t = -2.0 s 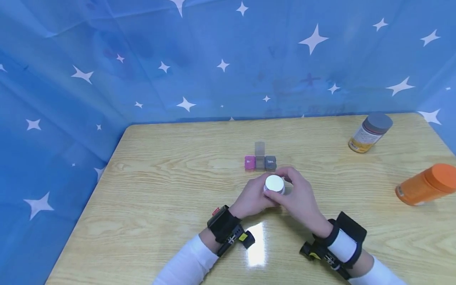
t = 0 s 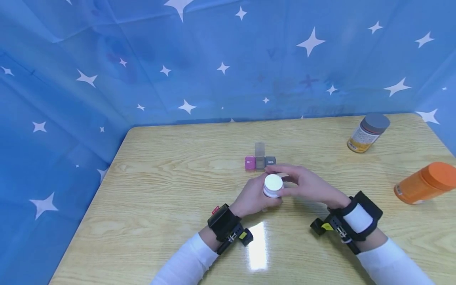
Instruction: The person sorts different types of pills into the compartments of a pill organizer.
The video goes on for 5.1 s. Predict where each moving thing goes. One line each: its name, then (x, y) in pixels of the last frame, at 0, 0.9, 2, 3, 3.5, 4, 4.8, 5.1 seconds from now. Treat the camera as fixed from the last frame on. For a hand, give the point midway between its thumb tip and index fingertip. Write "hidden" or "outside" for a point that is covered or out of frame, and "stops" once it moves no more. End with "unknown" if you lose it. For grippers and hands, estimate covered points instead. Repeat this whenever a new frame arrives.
white pill bottle with dark label: (273, 192) (273, 189) (273, 189) (271, 192) (271, 191) (274, 156) (268, 154) (267, 155)
white bottle cap: (274, 183) (284, 173) hidden (345, 204) stops
left hand: (278, 189) (279, 189) (279, 191) (251, 161) stops
right hand: (269, 179) (280, 175) (311, 189) (267, 186) (268, 191) (275, 154) (267, 151) (266, 151)

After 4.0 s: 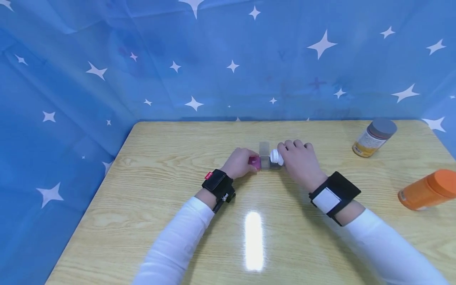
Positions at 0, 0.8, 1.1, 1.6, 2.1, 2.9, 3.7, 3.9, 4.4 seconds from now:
white pill bottle with dark label: (280, 156) (274, 154) (273, 155) (272, 155) (271, 155) (274, 155) (273, 193) stops
right hand: (280, 154) (273, 151) (272, 151) (270, 151) (270, 150) (275, 150) (270, 191) stops

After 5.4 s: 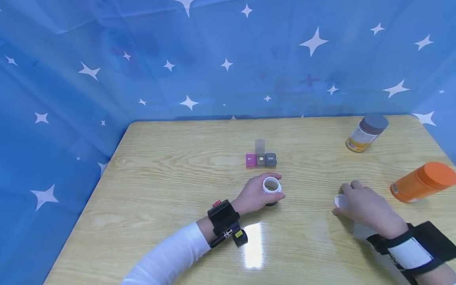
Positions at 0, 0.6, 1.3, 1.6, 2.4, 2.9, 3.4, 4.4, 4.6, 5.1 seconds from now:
white bottle cap: (341, 202) (288, 181) (269, 184) (269, 185) (267, 182) (269, 186) stops
right hand: (336, 200) (284, 183) (264, 187) (263, 186) (266, 184) (263, 186) (262, 186) (261, 185) (261, 184) (271, 189)

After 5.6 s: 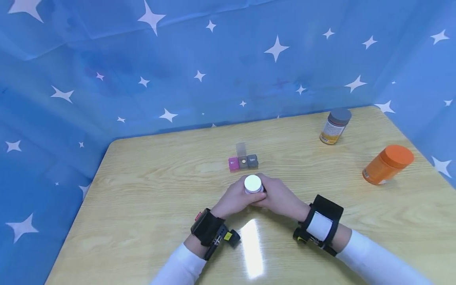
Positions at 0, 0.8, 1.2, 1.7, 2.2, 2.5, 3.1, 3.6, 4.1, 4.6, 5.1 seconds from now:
white pill bottle with dark label: (254, 190) (338, 152) (348, 151) (348, 147) (343, 149) stops
white bottle cap: (252, 183) (345, 142) (354, 141) stops
pink and gray pill organizer: (244, 162) (244, 162) (244, 162) (244, 162) (244, 162) (243, 163) (240, 163) (243, 162) (241, 162) (234, 164) (231, 163)
left hand: (261, 186) (256, 189) (256, 190) (255, 189) (241, 174) (233, 164) stops
right hand: (249, 191) (335, 150) (348, 149) (348, 147) (308, 132) (247, 144) (244, 168) (244, 168) (245, 169) (233, 168) (231, 165)

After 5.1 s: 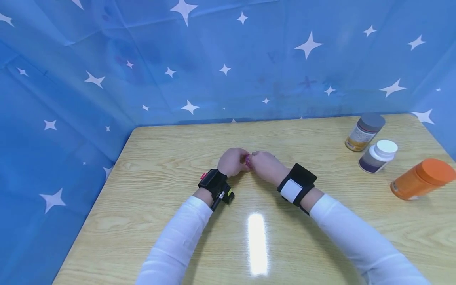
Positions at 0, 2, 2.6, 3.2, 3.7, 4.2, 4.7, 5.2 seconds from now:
gray pill bottle with yellow label: (361, 137) (351, 132) (265, 181) (264, 188) hidden hidden hidden hidden
gray bottle cap with orange inside: (372, 122) (354, 116) (271, 173) (265, 175) stops
left hand: (250, 162) (246, 170) (237, 159) (269, 174) (274, 181) stops
right hand: (250, 163) (350, 121) (268, 171) (265, 178) (273, 178) (261, 176) stops

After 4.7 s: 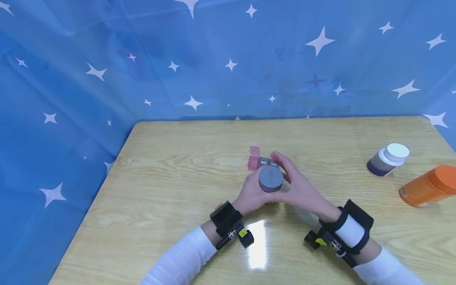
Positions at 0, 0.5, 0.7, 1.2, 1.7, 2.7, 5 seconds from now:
gray bottle cap with orange inside: (271, 178) (271, 178) (271, 178) (271, 178) (271, 177) (271, 178) (333, 171)
left hand: (278, 181) (277, 181) (278, 180) (277, 180) (277, 181) (278, 180) (263, 174)
right hand: (266, 173) (267, 175) (266, 174) (268, 174) (267, 174) (266, 170) (266, 184)

